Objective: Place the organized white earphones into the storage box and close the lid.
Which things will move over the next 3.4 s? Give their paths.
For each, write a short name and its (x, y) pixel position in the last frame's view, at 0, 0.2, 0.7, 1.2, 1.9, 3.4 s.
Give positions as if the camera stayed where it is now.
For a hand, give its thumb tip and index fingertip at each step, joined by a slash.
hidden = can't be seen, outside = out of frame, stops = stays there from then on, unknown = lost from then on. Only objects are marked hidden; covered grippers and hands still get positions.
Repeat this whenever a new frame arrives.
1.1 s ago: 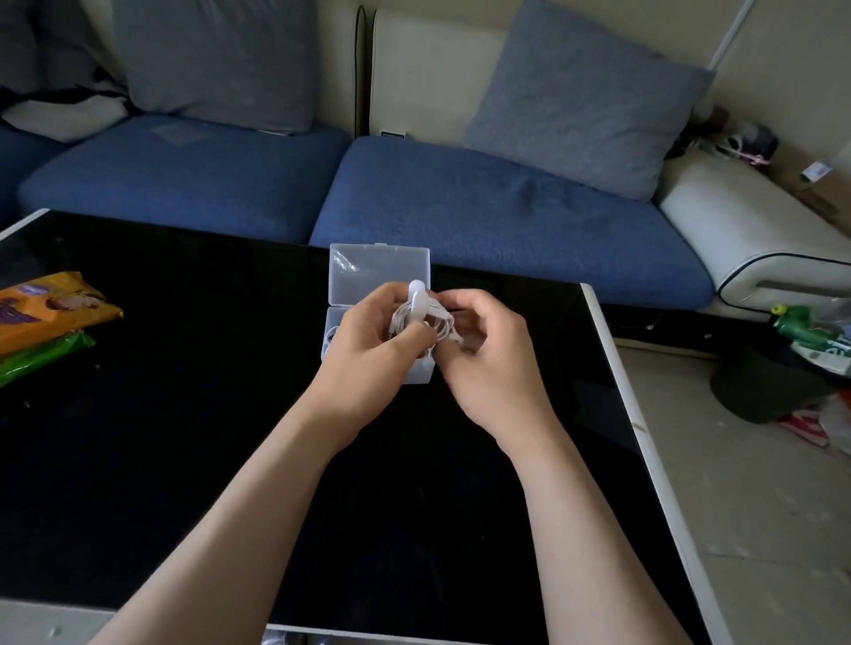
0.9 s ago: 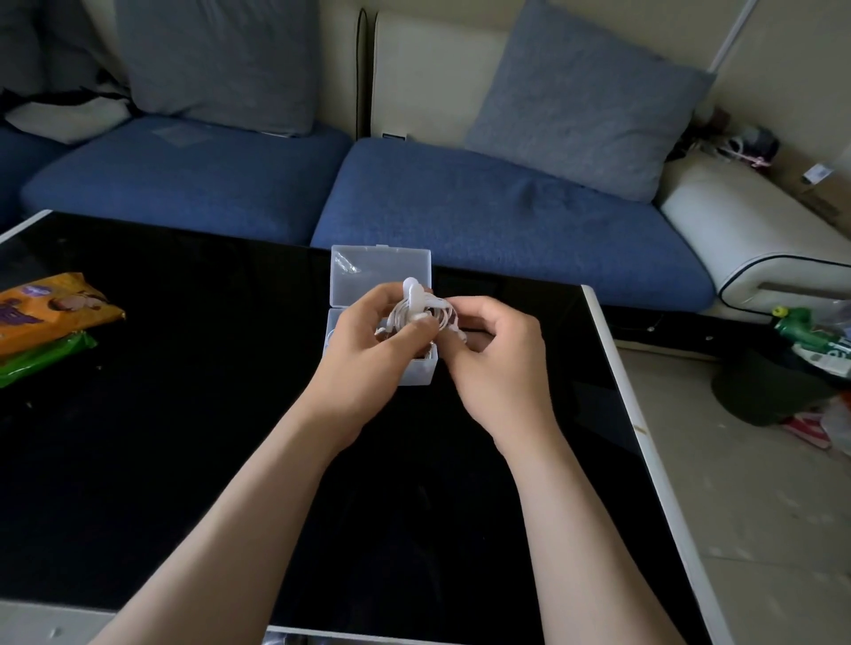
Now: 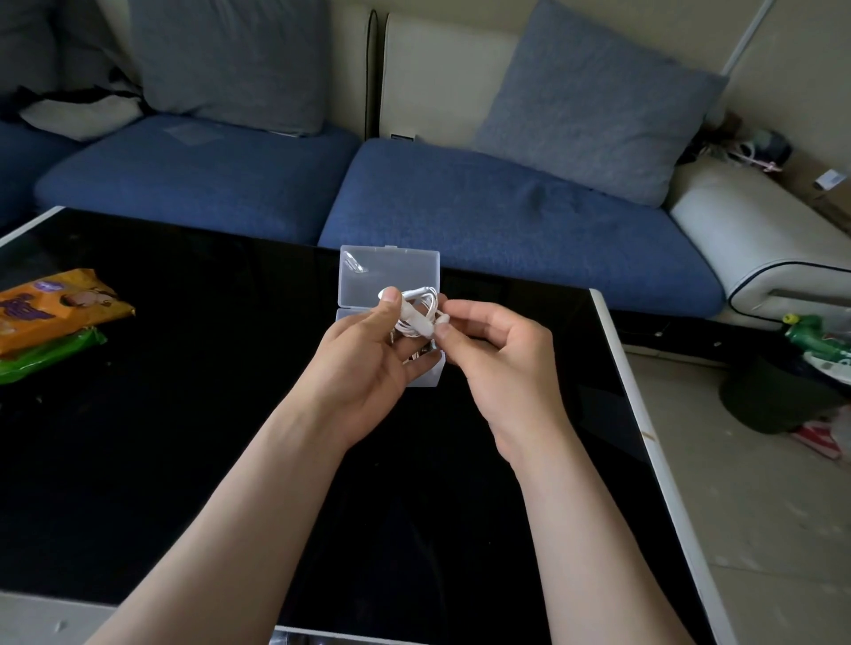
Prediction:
coiled white earphones: (416, 311) (415, 312) (417, 327) (428, 320) (394, 355) hidden
translucent plastic storage box with hinged lid: (387, 310) (387, 310) (387, 310) (386, 319) (371, 336) (392, 375)
left hand: (394, 295)/(429, 310) (396, 294)/(432, 309) (409, 315)/(433, 329) (347, 374)/(362, 341) (372, 385)/(347, 397) (368, 376)/(329, 367)
right hand: (441, 328)/(445, 306) (437, 331)/(437, 307) (423, 350)/(443, 305) (429, 339)/(435, 324) (407, 347)/(417, 369) (405, 382)/(414, 343)

